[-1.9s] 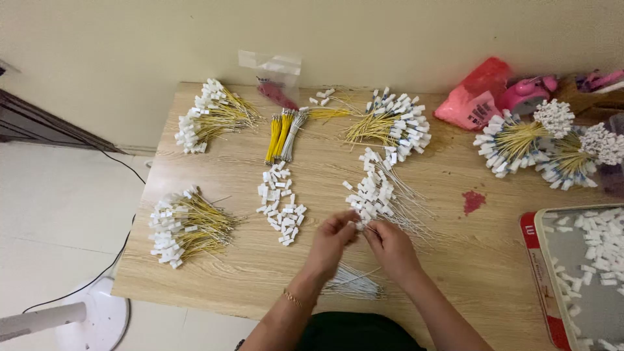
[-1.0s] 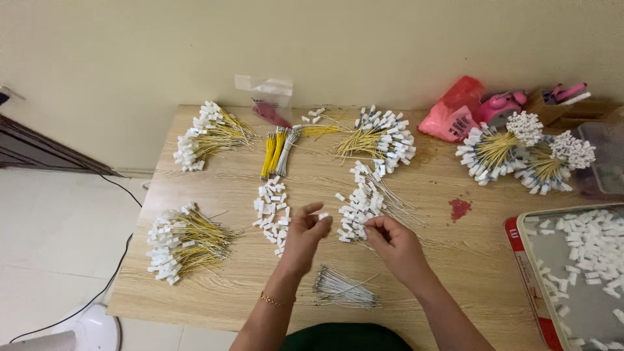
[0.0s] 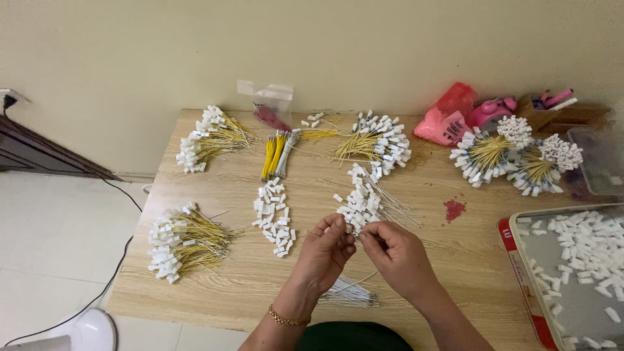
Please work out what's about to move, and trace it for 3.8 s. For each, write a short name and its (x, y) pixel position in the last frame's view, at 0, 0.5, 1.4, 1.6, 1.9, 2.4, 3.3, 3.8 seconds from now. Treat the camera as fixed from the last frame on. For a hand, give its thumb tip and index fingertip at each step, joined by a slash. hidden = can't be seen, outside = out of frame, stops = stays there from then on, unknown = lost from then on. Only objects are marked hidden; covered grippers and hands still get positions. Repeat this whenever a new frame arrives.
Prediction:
left hand: (337, 221)/(341, 220) (340, 222)/(343, 222) (346, 229)/(347, 230) (335, 235)/(336, 236) (298, 244)/(301, 236) (299, 246)/(309, 243) (336, 234)/(337, 223) (341, 238)/(341, 228)
right hand: (363, 239)/(365, 234) (363, 239)/(366, 237) (357, 239)/(361, 235) (357, 236)/(361, 235) (351, 269)/(348, 260) (333, 295)/(336, 292) (366, 246)/(365, 238) (364, 246)/(364, 236)

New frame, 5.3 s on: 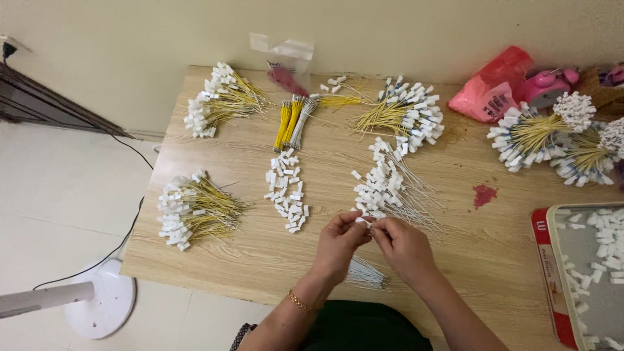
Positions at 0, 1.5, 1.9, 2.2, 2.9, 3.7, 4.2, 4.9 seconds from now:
small bunch of white wires: hidden hidden (355, 233) (369, 220) (393, 221) (399, 222) (394, 222) (391, 225)
left hand: (360, 223)/(359, 215) (317, 228)/(314, 221) (320, 228)/(320, 221) (335, 223)/(339, 223) (369, 218)/(371, 225) (364, 219)/(375, 215) (353, 211)/(363, 208) (355, 217)/(360, 213)
right hand: (373, 231)/(377, 226) (348, 257)/(354, 254) (358, 244)/(363, 243) (377, 230)/(372, 225) (380, 227)/(379, 224) (386, 226)/(390, 225) (382, 227)/(386, 222) (379, 227)/(386, 219)

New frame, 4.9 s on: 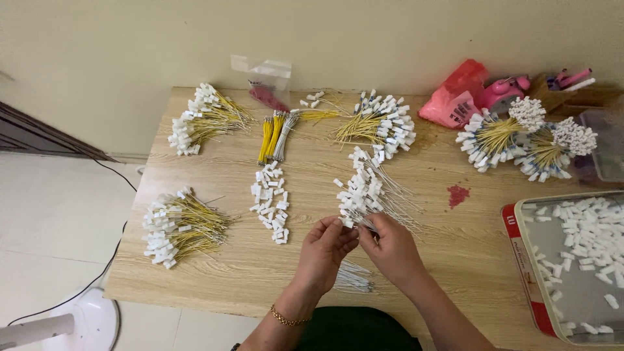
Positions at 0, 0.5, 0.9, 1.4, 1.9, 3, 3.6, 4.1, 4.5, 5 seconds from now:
small bunch of white wires: (371, 227) (362, 225) (367, 214) (385, 205) (381, 210) (379, 217) (376, 222) (377, 220) (377, 218) (370, 221)
left hand: (337, 222)/(342, 218) (334, 226)/(336, 224) (291, 239)/(285, 231) (291, 238)/(290, 227) (338, 215)/(338, 204) (341, 211)/(343, 202) (340, 212)/(340, 203) (340, 212)/(342, 206) (341, 214)/(342, 207) (342, 217)/(343, 213)
right hand: (360, 230)/(366, 222) (355, 229)/(359, 223) (364, 219)/(365, 214) (380, 211)/(377, 206) (371, 216)/(369, 218) (367, 223)/(368, 224) (366, 228)/(371, 226) (365, 226)/(370, 220) (367, 222)/(374, 222) (358, 224)/(364, 223)

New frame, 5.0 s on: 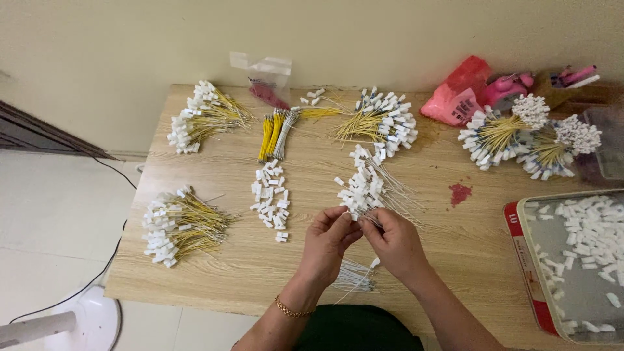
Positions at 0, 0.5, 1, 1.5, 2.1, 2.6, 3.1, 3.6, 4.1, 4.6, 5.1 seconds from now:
small bunch of white wires: (372, 219) (369, 203) (381, 214) (377, 218) (384, 218) (385, 219) (374, 226) (378, 224) (379, 218) (379, 212) (380, 206)
white wire with connector: (361, 280) (361, 280) (361, 280) (361, 280) (361, 280) (361, 280) (361, 280) (361, 280) (361, 280) (375, 271) hidden
left hand: (345, 215)/(346, 211) (289, 237)/(274, 229) (296, 226)/(291, 220) (354, 214)/(357, 215) (352, 221)/(356, 209) (352, 223)/(357, 215) (348, 223)/(353, 217) (354, 217)/(358, 217) (355, 209)/(353, 201) (292, 236)/(291, 228) (313, 223)/(312, 217)
right hand: (361, 223)/(367, 221) (365, 211)/(363, 205) (368, 218)/(370, 220) (366, 226)/(368, 229) (372, 223)/(369, 216) (377, 223)/(376, 213) (368, 232)/(367, 223) (371, 228)/(375, 226) (394, 248)/(401, 250) (373, 251)/(382, 259) (370, 210)/(373, 213)

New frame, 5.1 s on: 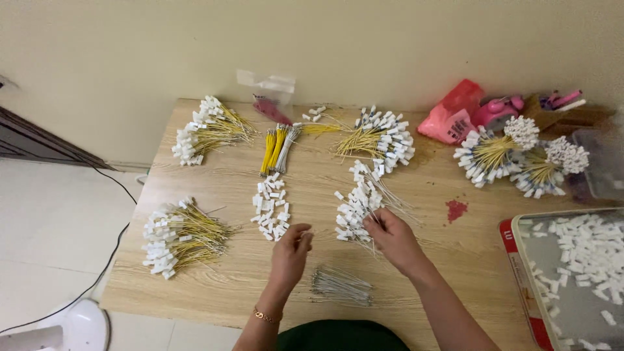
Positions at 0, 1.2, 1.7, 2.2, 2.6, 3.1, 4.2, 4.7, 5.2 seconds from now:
small bunch of white wires: (375, 218) (379, 233) (377, 229) (366, 233) (365, 223) (377, 221) (374, 232) (378, 232) (370, 232)
left hand: (311, 234)/(309, 229) (347, 231)/(353, 223) (347, 232)/(353, 225) (350, 234)/(355, 231) (280, 227)/(272, 216) (283, 218)/(279, 215) (351, 229)/(356, 230) (343, 228)/(348, 222) (347, 229)/(353, 227)
right hand: (365, 222)/(369, 225) (374, 239)/(376, 235) (369, 237)/(372, 233) (361, 238)/(365, 236) (361, 225)/(362, 222) (371, 228)/(370, 227) (365, 237)/(364, 231) (370, 238)/(371, 232) (364, 241)/(365, 235)

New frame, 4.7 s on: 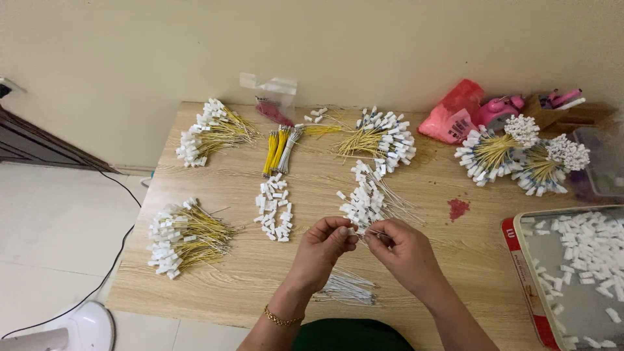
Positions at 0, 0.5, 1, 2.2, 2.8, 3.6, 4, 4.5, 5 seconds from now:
small bunch of white wires: (376, 233) (368, 233) (365, 236) (377, 224) (370, 227) (370, 228) (371, 231) (362, 228) (372, 222)
white plastic connector: hidden hidden hidden (334, 208) (342, 217) (351, 223) (353, 226) hidden hidden
left hand: (342, 229)/(347, 223) (345, 230)/(351, 228) (350, 232)/(354, 232) (331, 210)/(336, 201) (337, 218)/(338, 209) (346, 225)/(349, 215) (348, 228)/(351, 219) (320, 213)/(314, 205) (276, 212)/(276, 205)
right hand: (368, 239)/(369, 233) (362, 242)/(363, 235) (363, 242)/(367, 239) (367, 229)/(365, 224) (367, 230)/(364, 229) (365, 232)/(365, 229) (364, 232)/(367, 229) (359, 229)/(359, 228) (373, 227)/(371, 217)

